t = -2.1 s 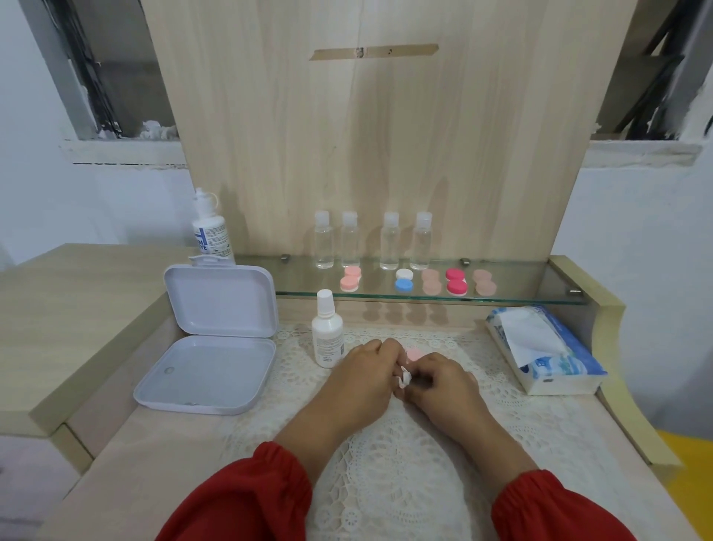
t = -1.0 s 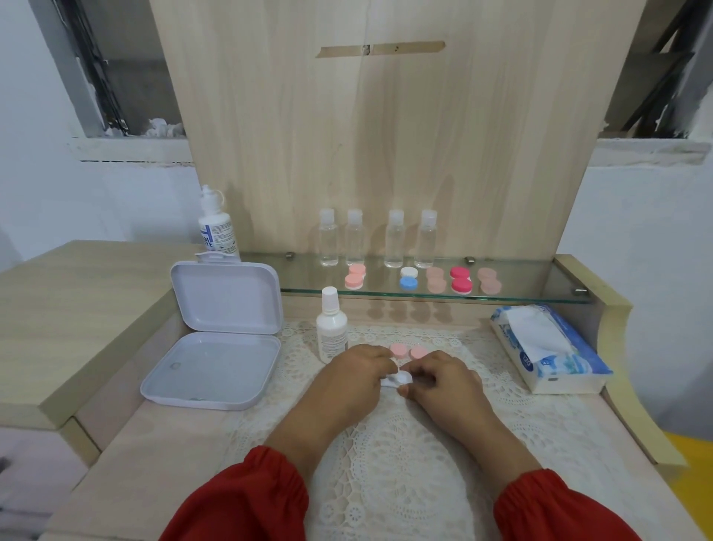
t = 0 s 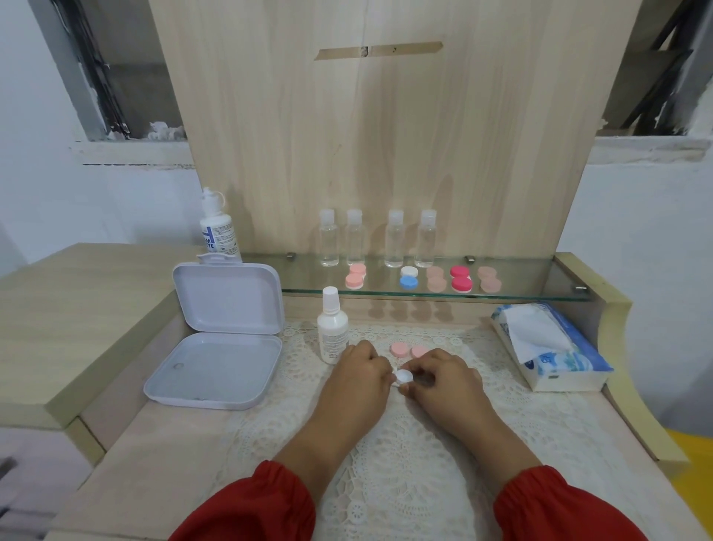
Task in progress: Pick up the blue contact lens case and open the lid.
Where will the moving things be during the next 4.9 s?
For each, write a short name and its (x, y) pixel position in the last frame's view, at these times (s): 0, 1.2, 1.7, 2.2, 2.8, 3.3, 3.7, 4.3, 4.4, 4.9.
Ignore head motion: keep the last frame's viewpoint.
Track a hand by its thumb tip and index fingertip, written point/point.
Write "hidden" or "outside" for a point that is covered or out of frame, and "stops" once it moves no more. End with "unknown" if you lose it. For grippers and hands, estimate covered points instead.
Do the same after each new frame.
white contact lens case base: (400, 377) (410, 349) (407, 351) (398, 356) (402, 353) (398, 351) (396, 343) (400, 356) stops
crumpled white tissue: hidden (377, 360) (392, 365) (389, 377) (390, 376) (388, 380) (400, 365) (421, 368) (421, 364) (419, 356)
left hand: (391, 365)/(390, 365) (370, 346)/(382, 346) (387, 359)/(396, 351) (387, 363)/(396, 354) (382, 365)/(386, 353) (398, 358)/(396, 340) (395, 354)/(392, 336) (403, 370)/(407, 349) (401, 370)/(405, 347) (397, 365)/(399, 343)
right hand: (398, 373)/(397, 363) (415, 356)/(410, 352) (410, 360)/(403, 349) (405, 365)/(396, 348) (407, 363)/(399, 348) (397, 362)/(410, 329) (416, 363)/(407, 359) (418, 352)/(406, 353) (418, 350)/(407, 350) (428, 348)/(414, 328)

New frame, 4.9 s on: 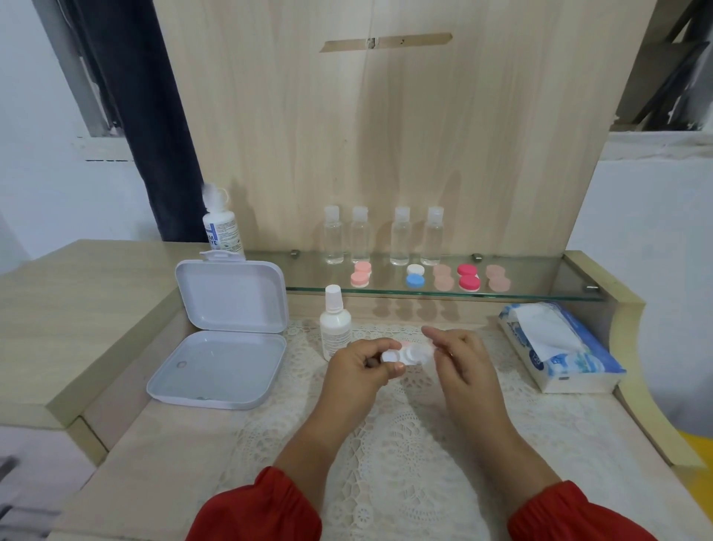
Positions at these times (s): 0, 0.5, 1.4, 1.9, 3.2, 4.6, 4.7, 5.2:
left hand: (403, 365)/(406, 343) (403, 361)/(405, 343) (410, 370)/(416, 353) (398, 356)/(397, 335) (398, 352)/(405, 340) (401, 356)/(409, 344) (395, 352)/(405, 341) (394, 348)/(402, 337)
right hand: (436, 348)/(421, 327) (419, 365)/(407, 326) (417, 362)/(405, 356) (437, 343)/(433, 336) (413, 355)/(410, 344) (410, 361)/(408, 363) (409, 367)/(405, 361) (418, 354)/(411, 354)

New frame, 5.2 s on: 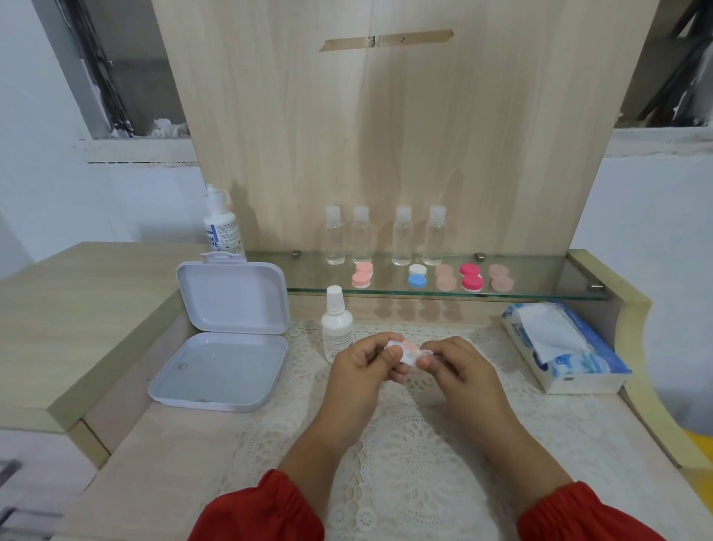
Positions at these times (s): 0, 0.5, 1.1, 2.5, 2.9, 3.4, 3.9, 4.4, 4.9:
white contact lens case base: (404, 352) (414, 348) (419, 354) (419, 359) (420, 358) (420, 357) (412, 379) stops
crumpled white tissue: (423, 355) (428, 367) (421, 369) (402, 366) (393, 364) (384, 361) (374, 358) (335, 394) (80, 517)
left hand: (397, 349)/(404, 338) (403, 350)/(410, 335) (409, 355)/(415, 338) (407, 364)/(411, 355) (410, 364)/(408, 361) (403, 354)/(410, 352) (370, 353)/(374, 345) (337, 370)/(339, 351) (106, 479)/(109, 466)
right hand: (420, 355)/(413, 355) (435, 345)/(416, 345) (434, 345)/(406, 350) (419, 368)/(422, 347) (419, 368)/(421, 346) (420, 367)/(424, 344) (404, 382)/(413, 370) (408, 367)/(405, 352) (155, 436)/(128, 433)

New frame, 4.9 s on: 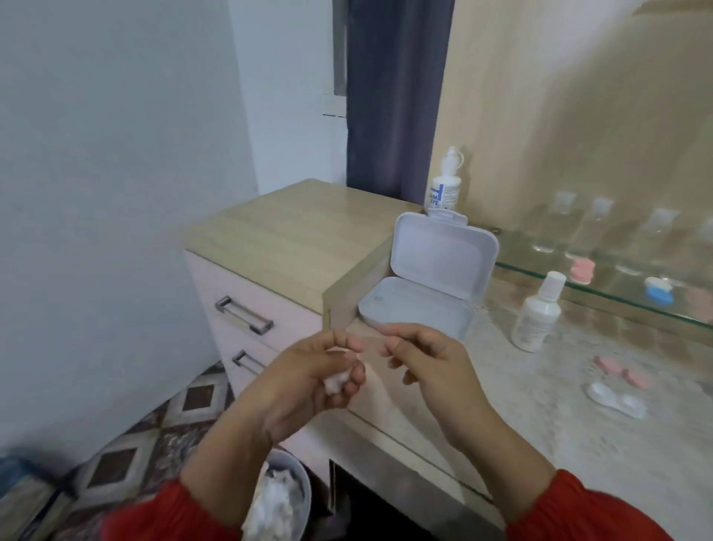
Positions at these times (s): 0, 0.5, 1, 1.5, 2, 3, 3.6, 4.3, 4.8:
crumpled white tissue: (338, 377) (208, 443) hidden hidden hidden hidden hidden hidden hidden
small white solution bottle: (536, 321) (536, 321) (536, 321) (536, 321) (536, 321) (583, 319) (600, 343) (600, 348) (585, 335)
white bottle cap: (551, 286) (551, 286) (551, 286) (551, 286) (551, 286) (612, 277) (675, 340) (667, 351) (680, 344)
left hand: (354, 359)/(360, 350) (209, 436)/(220, 423) (223, 438)/(224, 441) (244, 375)/(254, 372) (370, 325)/(380, 330) (615, 314)/(603, 295) (628, 340)/(603, 328) (623, 339)/(600, 336) (579, 313)/(578, 324)
right hand: (391, 343)/(379, 332) (211, 395)/(203, 402) (244, 426)/(235, 425) (243, 369)/(225, 374) (377, 325)/(360, 324) outside/(700, 347) (677, 353)/(683, 329) (675, 347)/(675, 342) (679, 354)/(688, 330)

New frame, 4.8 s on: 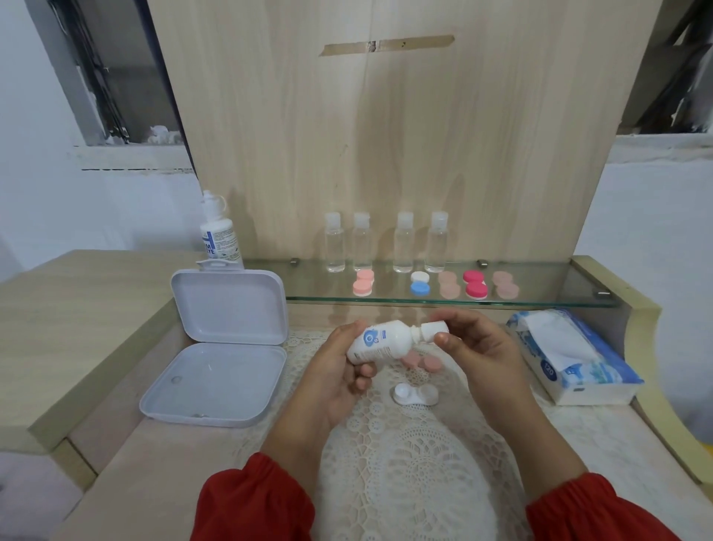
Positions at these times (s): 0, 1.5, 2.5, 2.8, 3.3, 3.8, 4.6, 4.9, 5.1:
white contact lens case base: (416, 394) (419, 367) (417, 354) stops
small white solution bottle: (381, 341) (338, 325) (345, 327) stops
left hand: (367, 325)/(374, 333) (326, 309)/(341, 312) (352, 317)/(344, 315) stops
right hand: (437, 338)/(435, 316) (415, 372)/(418, 361) (415, 363)/(418, 350) stops

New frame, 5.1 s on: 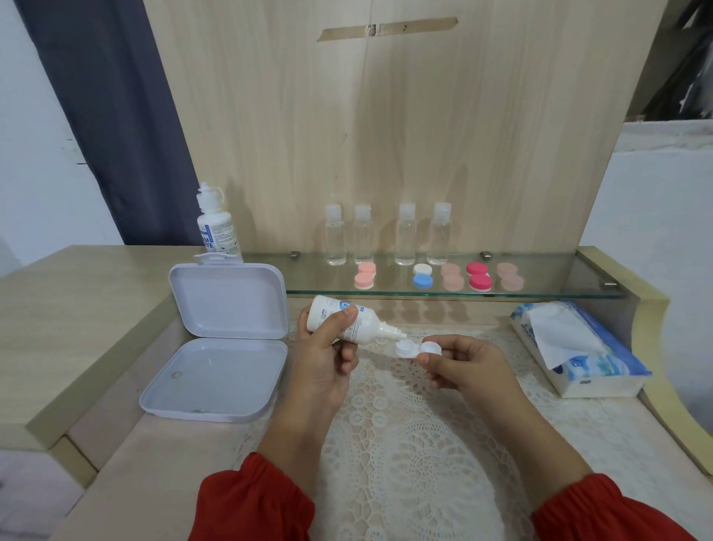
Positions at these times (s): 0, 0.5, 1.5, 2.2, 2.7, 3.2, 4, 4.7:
white contact lens case base: (419, 349) (419, 349) (413, 355) (413, 355) (413, 355) (413, 355) (414, 386) (418, 391)
small white solution bottle: (346, 320) (344, 320) (365, 325) (365, 324) (365, 324) (365, 325) (347, 322) (351, 326)
white bottle cap: hidden hidden hidden hidden hidden hidden (469, 353) (459, 339)
left hand: (356, 311)/(341, 307) (352, 309)/(340, 306) (376, 319)/(359, 308) (377, 319)/(359, 310) (377, 319)/(359, 310) (377, 318)/(359, 311) (350, 308)/(351, 312) (354, 312)/(354, 317)
right hand: (417, 360)/(419, 345) (418, 359)/(420, 346) (413, 368)/(414, 350) (413, 368)/(414, 350) (412, 368)/(414, 351) (413, 367)/(414, 351) (408, 396)/(417, 381) (454, 345)/(453, 331)

